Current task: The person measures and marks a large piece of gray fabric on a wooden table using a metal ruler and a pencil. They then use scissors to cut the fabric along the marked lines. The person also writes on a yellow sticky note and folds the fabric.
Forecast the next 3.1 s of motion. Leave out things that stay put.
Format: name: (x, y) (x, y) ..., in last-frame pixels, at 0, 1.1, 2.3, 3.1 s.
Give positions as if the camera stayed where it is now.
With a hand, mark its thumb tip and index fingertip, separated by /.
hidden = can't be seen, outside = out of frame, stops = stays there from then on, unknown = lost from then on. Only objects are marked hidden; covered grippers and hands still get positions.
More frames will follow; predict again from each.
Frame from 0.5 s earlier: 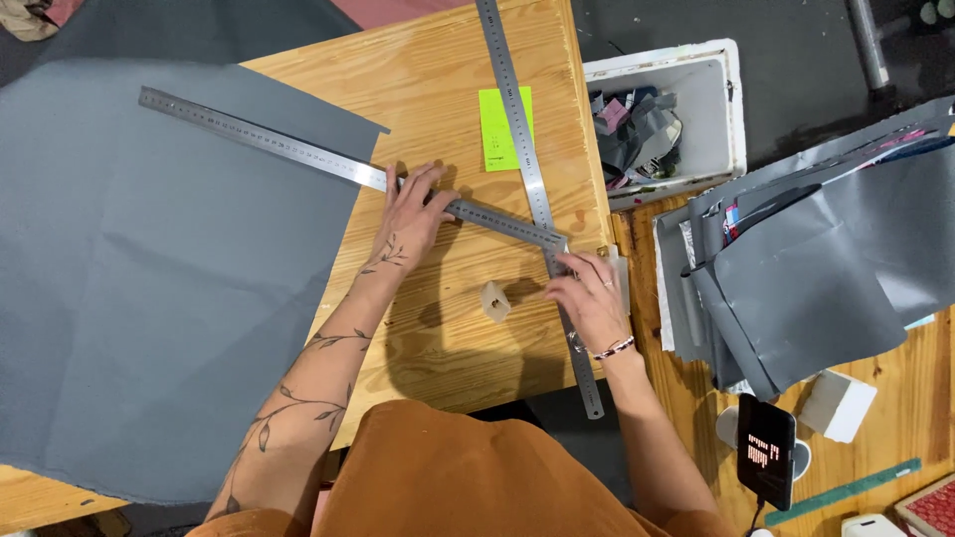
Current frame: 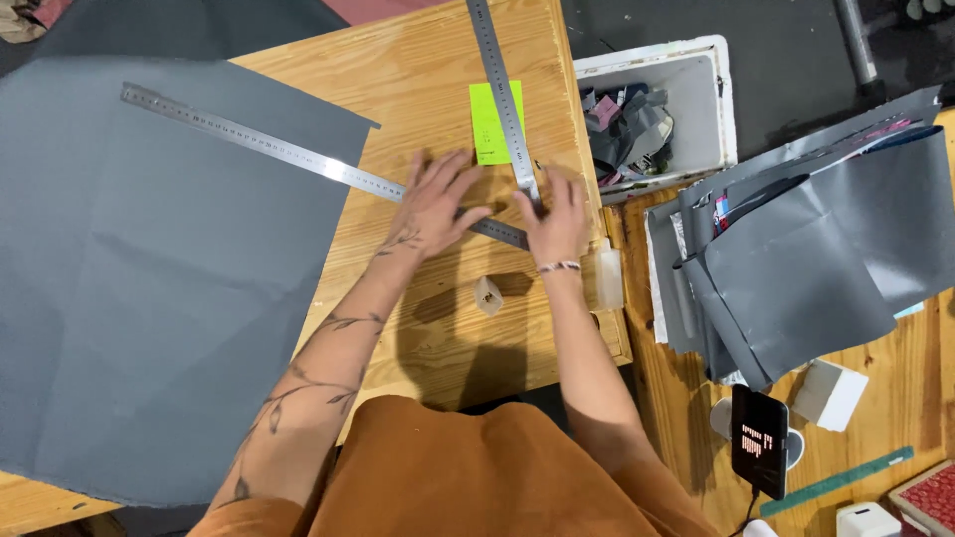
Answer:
long steel ruler: (522, 167) (531, 156) (528, 145) (528, 145)
pencil with black cap: hidden (536, 164) (507, 166) (509, 165)
left hand: (498, 215)/(487, 173) (453, 194)/(446, 159) (391, 226)/(346, 196) (390, 233)/(346, 201)
right hand: (516, 191)/(543, 171) (536, 187)/(543, 161) (507, 181)/(512, 185) (508, 180)/(515, 186)

